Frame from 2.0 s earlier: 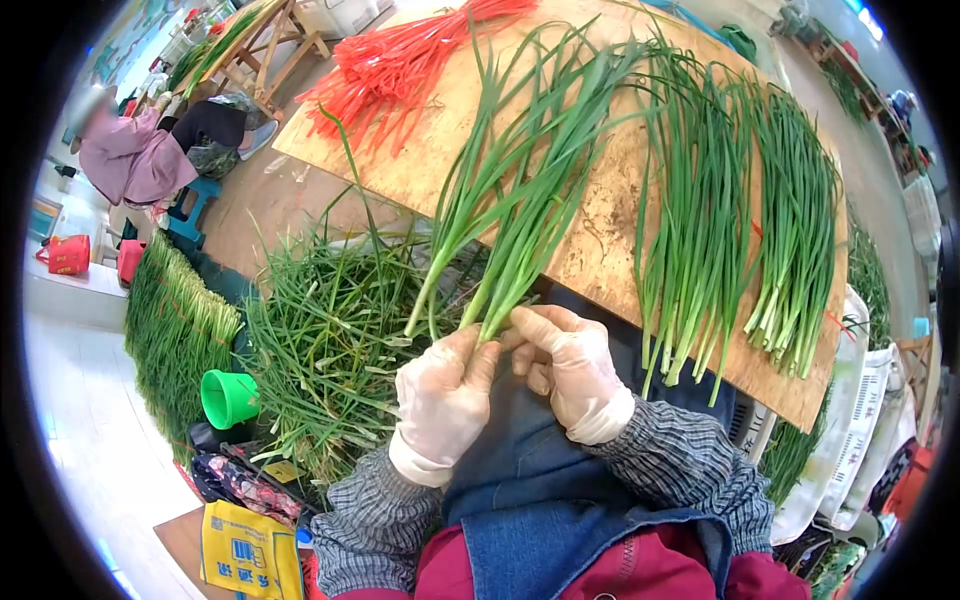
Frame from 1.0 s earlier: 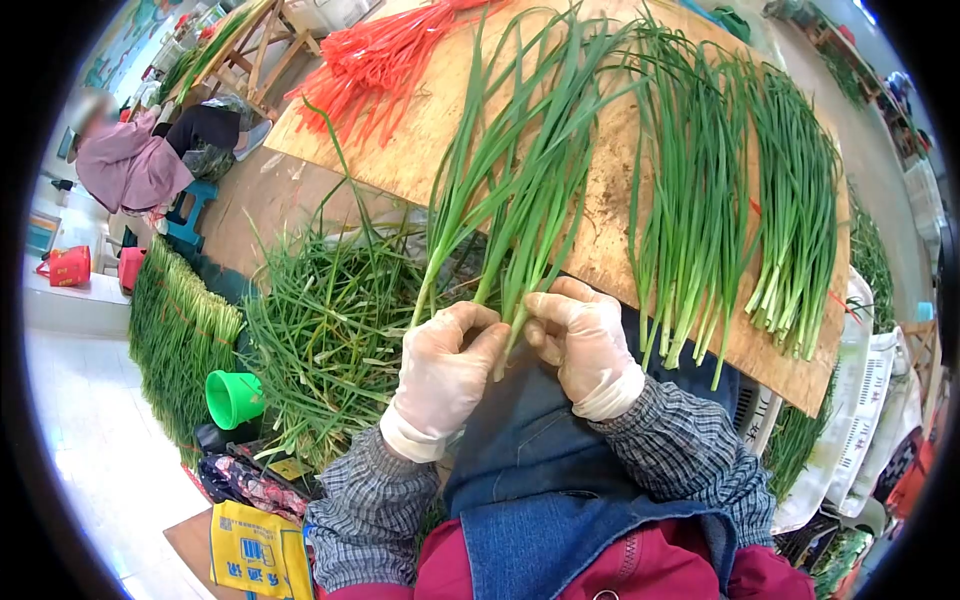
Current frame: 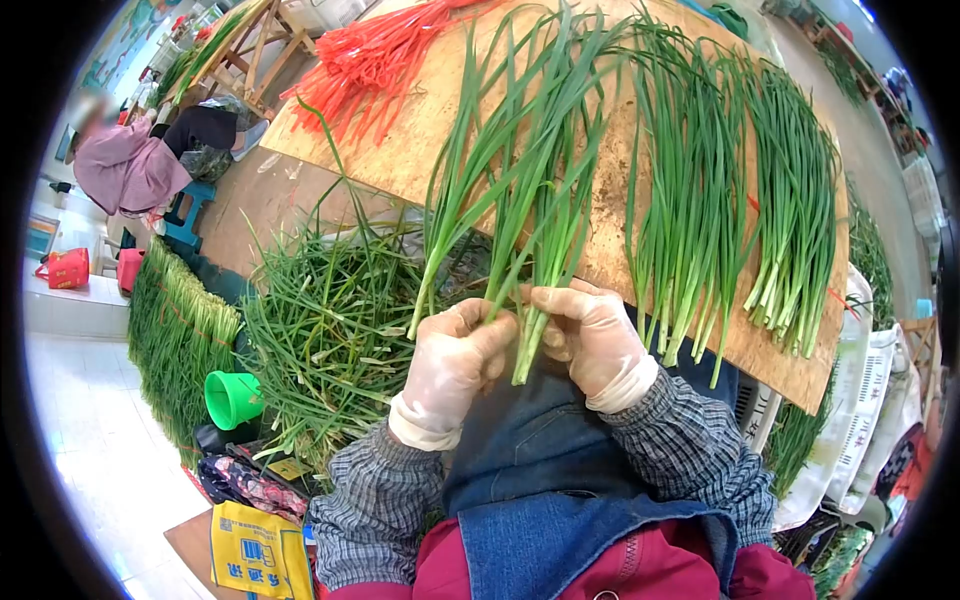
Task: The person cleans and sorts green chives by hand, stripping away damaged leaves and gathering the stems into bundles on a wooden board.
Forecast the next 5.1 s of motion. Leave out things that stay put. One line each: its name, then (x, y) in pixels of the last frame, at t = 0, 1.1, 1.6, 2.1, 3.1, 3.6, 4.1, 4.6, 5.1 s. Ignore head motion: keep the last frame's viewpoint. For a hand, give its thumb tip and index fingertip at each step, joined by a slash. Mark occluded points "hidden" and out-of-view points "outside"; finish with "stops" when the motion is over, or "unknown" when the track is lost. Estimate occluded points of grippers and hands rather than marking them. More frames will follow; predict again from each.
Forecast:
small handful of green chives: (558, 225) (586, 223) (611, 224) (599, 225) (582, 219) (592, 220) (621, 218) (601, 211) (590, 198)
loose chive stalks: (458, 192) (458, 192) (458, 192) (458, 192) (495, 171) (484, 169) stops
left hand: (514, 319)/(515, 328) (283, 426)/(266, 426) (550, 256)/(553, 252) (349, 349)/(338, 329) (436, 273)/(427, 269) (541, 308)/(539, 314) (438, 317)/(445, 318) (483, 331)/(484, 326) (431, 272)/(437, 269)
right hand: (541, 288)/(532, 293) (573, 289)/(548, 268) (599, 306)/(579, 287) (581, 301)/(552, 290) (560, 299)/(555, 291) (566, 299)/(555, 294) (590, 281)/(562, 285) (560, 301)/(543, 297) (550, 306)/(530, 297)

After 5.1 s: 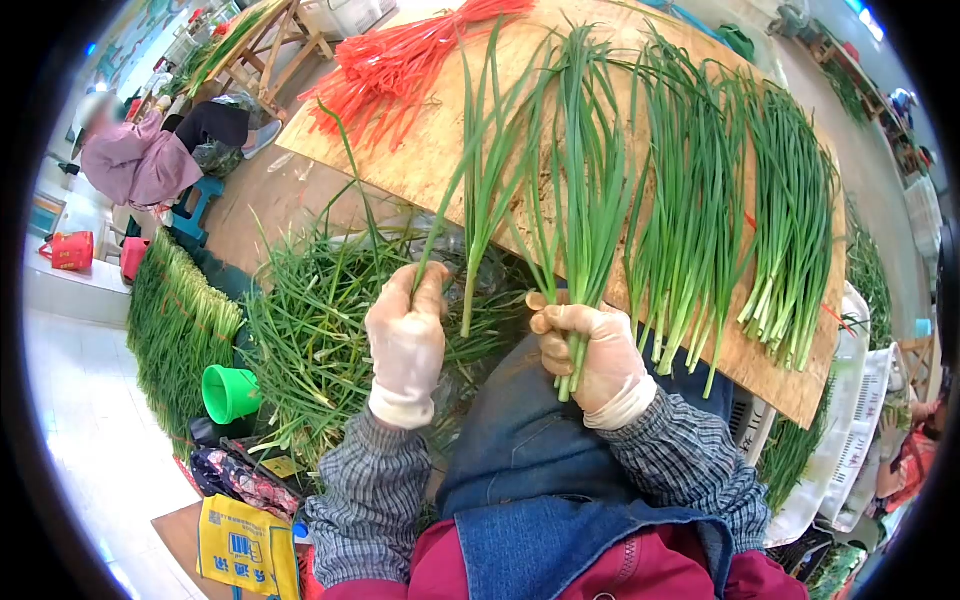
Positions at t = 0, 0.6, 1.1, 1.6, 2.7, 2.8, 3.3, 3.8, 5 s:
small handful of green chives: (593, 210) (576, 218) (572, 219) (584, 218) (586, 212) (580, 214) (553, 219) (565, 220) (732, 244)
bunch of cleaned chives: (691, 213) (691, 213) (691, 213) (691, 213) (691, 213) (691, 213) (691, 213) (691, 213) (693, 233)
loose chive stalks: (487, 187) (530, 225) (523, 211) (535, 230) (499, 240) (499, 240) (503, 247) (517, 256) hidden
left hand: (440, 273)/(445, 272) (516, 295)/(515, 301) (523, 290)/(503, 302) (525, 314)/(531, 323) (455, 329)/(466, 329) (398, 330)/(413, 326) (492, 303)/(492, 306) (455, 385)/(468, 378) (664, 345)/(665, 347)
right hand: (551, 310)/(532, 302) (532, 320)/(532, 308) (528, 318)/(524, 306) (538, 294)/(536, 293) (536, 291)/(530, 273) (535, 296)/(530, 278) (509, 315)/(505, 298) (525, 311)/(521, 299) (720, 339)/(718, 323)

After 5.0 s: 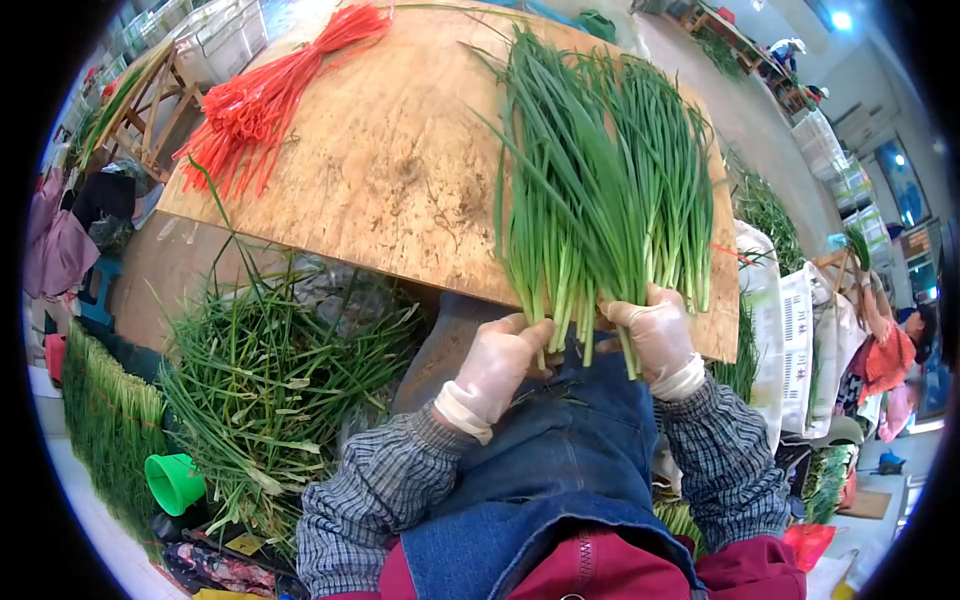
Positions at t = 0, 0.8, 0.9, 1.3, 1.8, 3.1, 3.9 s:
bunch of cleaned chives: (555, 210) (619, 81) (626, 52) (461, 248) (294, 175) (458, 176) (433, 261)
left hand: (549, 323)/(555, 325) (411, 322)/(432, 297) (411, 315)/(422, 295) (508, 445)/(508, 429) (462, 488)/(448, 405) (374, 247)/(376, 296) (454, 374)/(421, 306)
right hand: (606, 303)/(602, 288) (653, 193)/(606, 165) (650, 162)/(603, 139) (560, 429)/(556, 406) (614, 495)/(539, 422) (443, 332)/(408, 312) (420, 275)/(405, 271)

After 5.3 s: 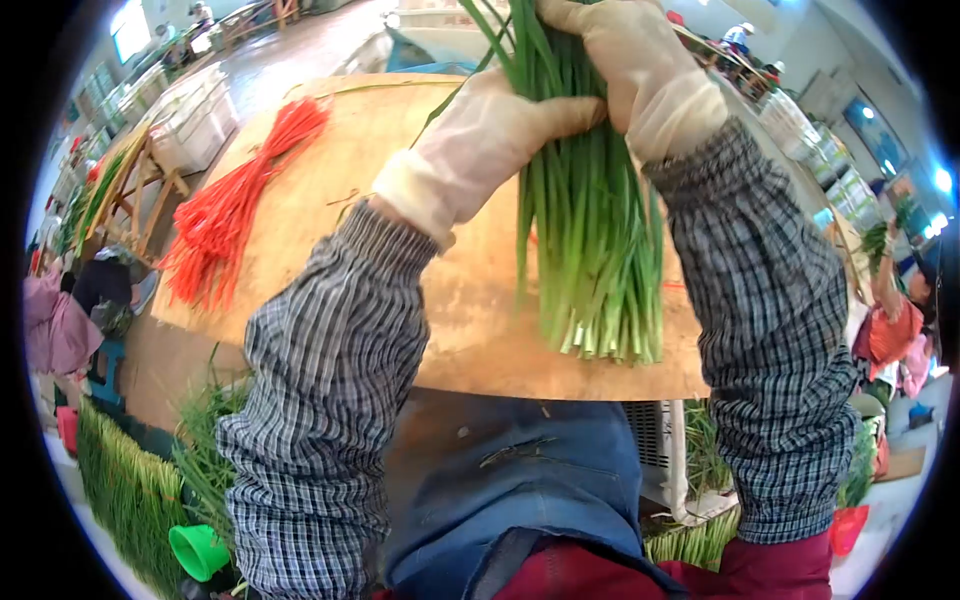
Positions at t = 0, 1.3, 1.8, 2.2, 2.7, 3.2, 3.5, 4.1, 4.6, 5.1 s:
bunch of cleaned chives: (582, 165) (602, 229) stops
left hand: (600, 113)/(586, 100) (553, 220)/(551, 220) (556, 199)/(559, 197) (542, 198)/(535, 196) (674, 399)/(687, 388) (675, 449)/(687, 448) (667, 449)/(678, 449) (666, 445)/(672, 446) (714, 437)/(699, 451) (717, 435)/(710, 447)
right hand: (520, 28)/(521, 32) (649, 186)/(664, 185) (594, 219)/(645, 181) (598, 221)/(643, 188) (812, 409)/(811, 407) (712, 471)/(735, 461) (717, 468)/(728, 464) (728, 461)/(740, 456) (718, 441)/(709, 448) (708, 444)/(700, 453)

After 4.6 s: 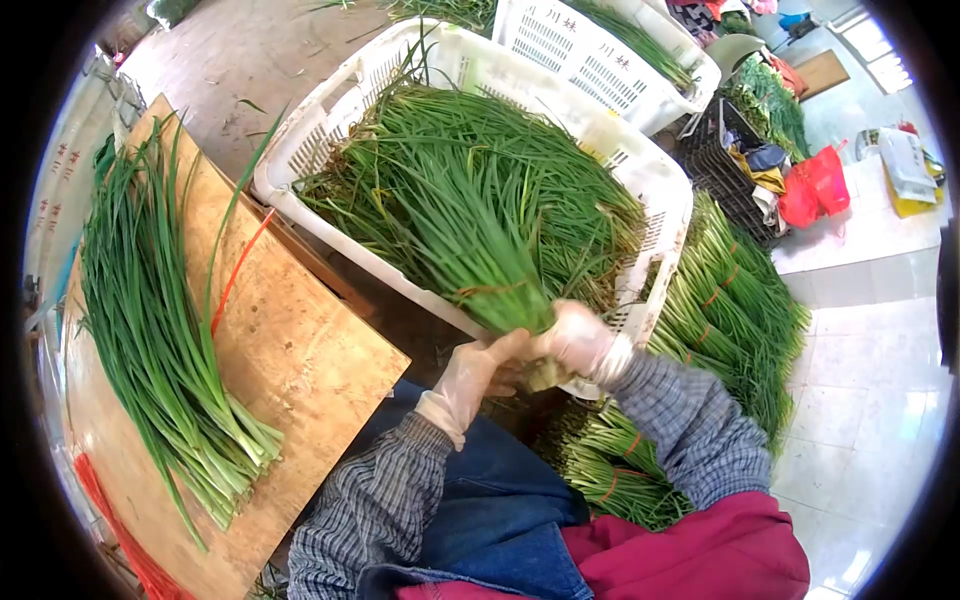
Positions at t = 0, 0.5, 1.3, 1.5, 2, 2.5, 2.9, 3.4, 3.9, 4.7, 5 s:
bunch of untrimmed chives: (477, 247) (478, 263) outside hidden hidden outside outside hidden hidden hidden hidden
left hand: (517, 334)/(523, 350) (513, 337)/(528, 346) outside unknown
right hand: (519, 351)/(527, 347) (520, 346)/(524, 356) (789, 248)/(729, 190) unknown

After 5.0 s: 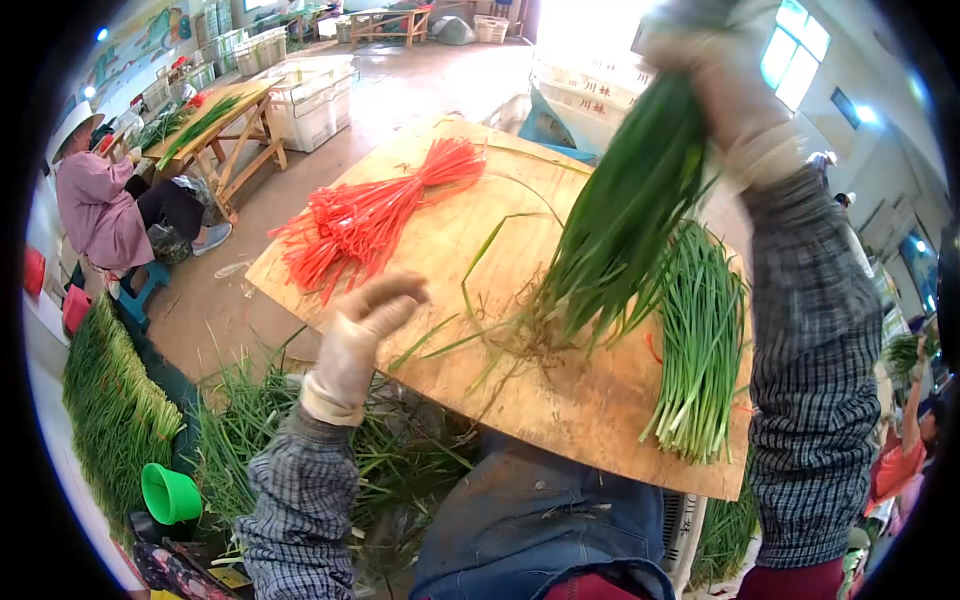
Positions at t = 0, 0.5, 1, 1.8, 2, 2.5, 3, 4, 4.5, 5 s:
bunch of untrimmed chives: (638, 195) (600, 228) (624, 216) (604, 230) (607, 210) (583, 245) (472, 380) (554, 336) (528, 361) (530, 349)
left hand: (408, 302)/(421, 283) (487, 353)/(486, 332) (488, 317)/(486, 282) (520, 342)/(523, 321) (480, 335)/(477, 304) (326, 105)/(392, 62) (339, 425)/(390, 415) (276, 512)/(246, 485) (414, 410)/(422, 406) (368, 451)/(334, 416)
right hand: (658, 35)/(656, 29) (601, 45)/(598, 65) (668, 22)/(659, 33) (625, 48)/(615, 52) (664, 35)/(649, 40) (609, 12)/(595, 19) (598, 170)/(590, 177) (661, 234)/(660, 228) (643, 261)/(644, 251) (641, 246)/(638, 241)

